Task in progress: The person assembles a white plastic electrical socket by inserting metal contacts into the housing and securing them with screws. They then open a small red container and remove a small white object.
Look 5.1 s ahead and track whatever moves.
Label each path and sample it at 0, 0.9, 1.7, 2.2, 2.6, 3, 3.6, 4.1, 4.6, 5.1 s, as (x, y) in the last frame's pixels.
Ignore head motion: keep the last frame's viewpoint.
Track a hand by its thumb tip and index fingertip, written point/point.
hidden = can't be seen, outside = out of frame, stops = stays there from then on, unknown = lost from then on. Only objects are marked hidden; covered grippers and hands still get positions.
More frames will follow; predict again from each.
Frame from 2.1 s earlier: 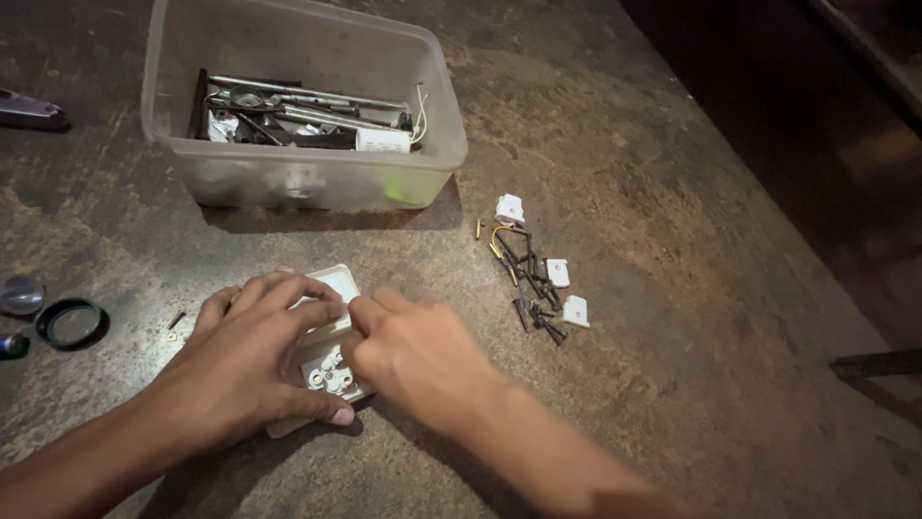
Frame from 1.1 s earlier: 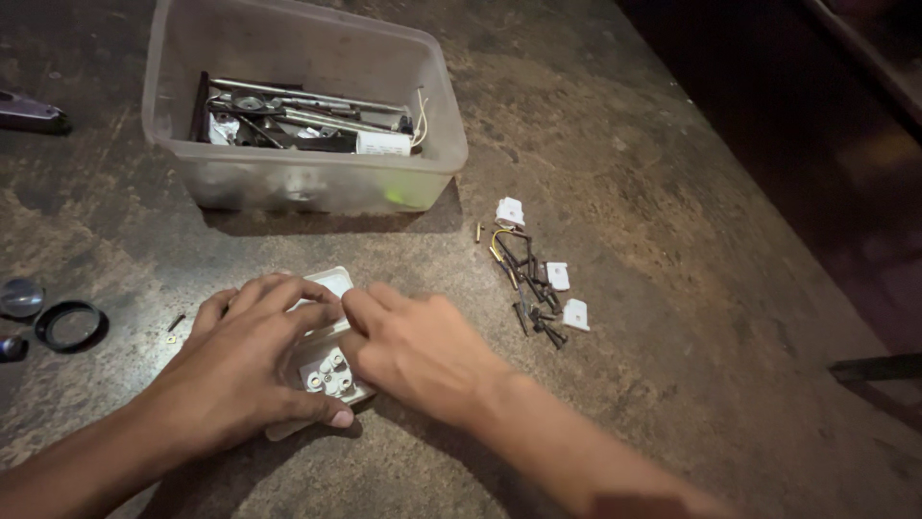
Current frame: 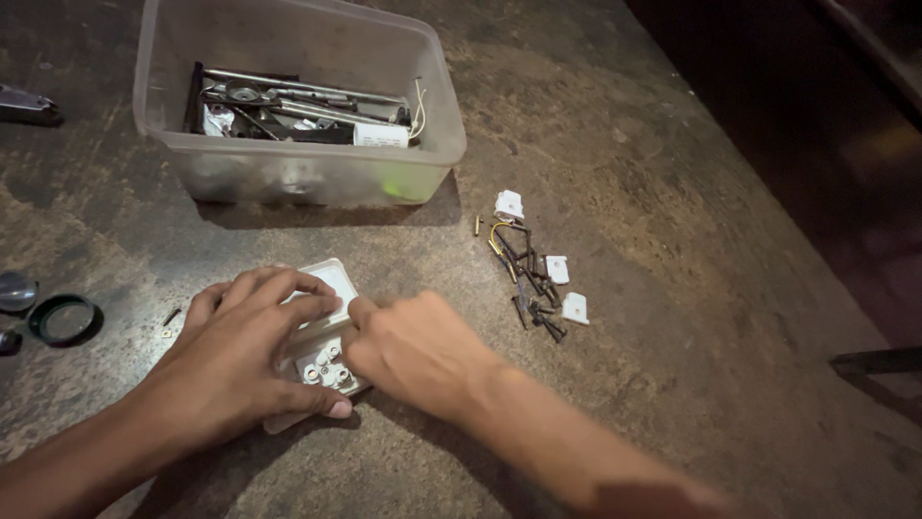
white plastic socket box with hinged lid: (314, 345) (318, 343) (317, 342) (317, 338) (313, 338) (313, 337) (313, 331) stops
left hand: (343, 424)/(332, 296) (351, 421)/(334, 297) (344, 416)/(331, 300) (347, 412)/(329, 294) (344, 412)/(333, 290) (340, 413)/(329, 294) (342, 407)/(326, 290) (345, 401)/(329, 287) (341, 402)/(327, 290) (348, 399)/(332, 283)
right hand: (368, 359)/(375, 350) (368, 344)/(375, 335) (363, 341)/(364, 326) (364, 348)/(376, 351) (357, 346)/(370, 348) (364, 346)/(372, 345) (372, 337)/(389, 344) (364, 334)/(372, 335) (353, 331)/(365, 332) (359, 346)/(367, 333)

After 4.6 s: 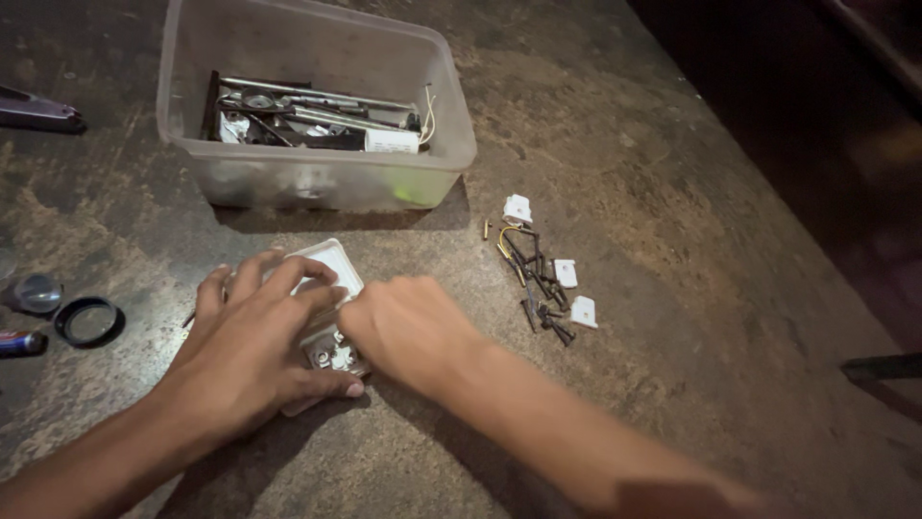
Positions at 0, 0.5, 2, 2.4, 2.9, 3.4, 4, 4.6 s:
right hand: (365, 332)/(377, 333) (371, 347)/(379, 334) (359, 358)/(378, 337) (372, 333)/(377, 322) (370, 323)/(372, 319) (365, 319)/(372, 322) (367, 324)/(383, 336) (377, 329)/(389, 333)

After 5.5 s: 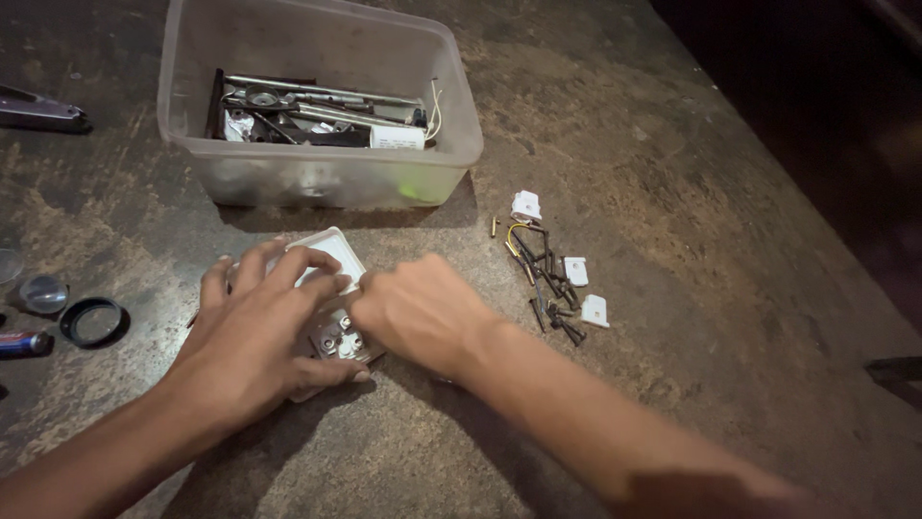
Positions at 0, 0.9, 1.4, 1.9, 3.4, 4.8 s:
right hand: (375, 313)/(389, 315) (375, 315)/(377, 311) (371, 311)/(375, 310) (373, 307)/(370, 301) (377, 310)/(374, 306) (382, 309)/(379, 303)

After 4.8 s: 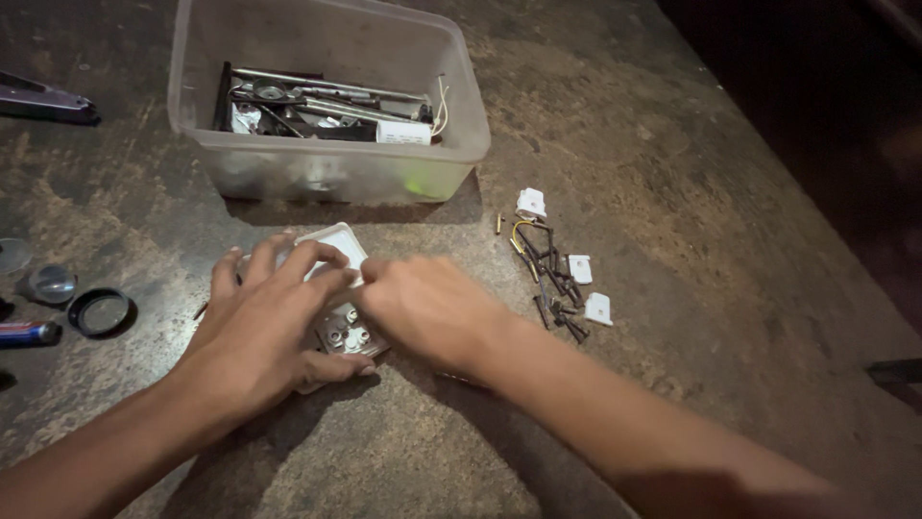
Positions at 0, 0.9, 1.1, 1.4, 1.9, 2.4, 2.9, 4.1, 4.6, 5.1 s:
white plastic socket box with hinged lid: (337, 308) (334, 309) (333, 310) (335, 308) (334, 307) (332, 307) (334, 310) (333, 309) (335, 308) (331, 248)
left hand: (361, 376)/(352, 270) (361, 378)/(353, 268) (359, 378)/(349, 275) (362, 379)/(352, 268) (360, 373)/(344, 274) (362, 371)/(350, 271) (362, 376)/(346, 273) (363, 380)/(347, 278) (356, 379)/(345, 279) (348, 263)/(303, 209)
right hand: (386, 305)/(383, 299) (382, 310)/(387, 310) (379, 309)/(387, 304) (383, 320)/(387, 314) (388, 309)/(399, 307) (380, 307)/(388, 296) (374, 303)/(374, 295) (381, 312)/(404, 306) (364, 330)/(411, 303) (377, 316)/(389, 295)

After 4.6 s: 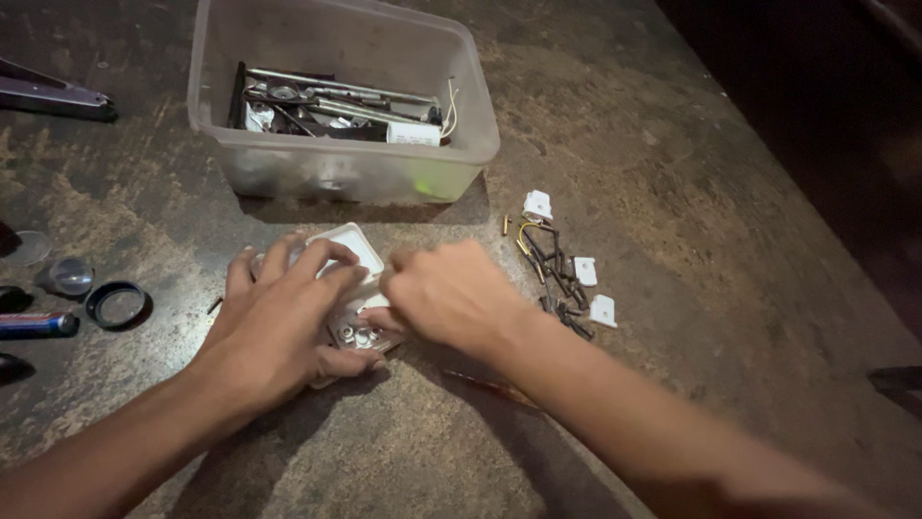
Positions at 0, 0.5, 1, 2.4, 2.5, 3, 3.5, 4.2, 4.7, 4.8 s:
white plastic socket box with hinged lid: (349, 304) (348, 245) outside (290, 265) (321, 269) (369, 296) (364, 288) (390, 279) (378, 260) (383, 264)
small dark screw: (215, 306) hidden hidden hidden (548, 291) hidden hidden hidden hidden (362, 304)
left hand: (368, 374)/(358, 276) (366, 259)/(320, 207) outside/(113, 96) (204, 209)/(316, 210) (228, 217)/(339, 218) (294, 237)/(368, 269) (298, 224)/(371, 242) (313, 218)/(403, 238) (287, 201)/(378, 220) (295, 201)/(377, 221)
right hand: (377, 326)/(423, 301) (392, 312)/(403, 292) (230, 366)/(234, 340) (532, 294)/(524, 294) (566, 286)/(557, 274) (403, 345)/(397, 320) (375, 355)/(369, 334) (391, 323)/(390, 311) (378, 307)/(386, 292) (421, 280)/(410, 277)

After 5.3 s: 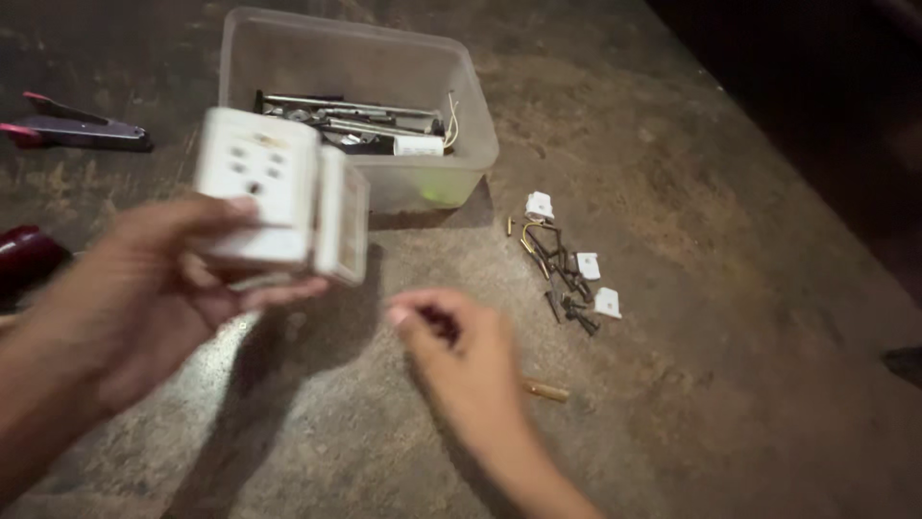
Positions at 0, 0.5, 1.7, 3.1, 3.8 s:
white plastic socket box with hinged lid: (277, 195) (158, 193) (50, 201) (358, 269) (375, 326)
left hand: (254, 211)/(268, 204) (98, 185)/(134, 188) outside/(20, 206) (324, 340)/(361, 278) (349, 405)/(351, 318)
right hand: (391, 313)/(388, 303) (263, 369)/(267, 358) (255, 350)/(258, 333) (513, 286)/(510, 274) (431, 300)/(419, 286)

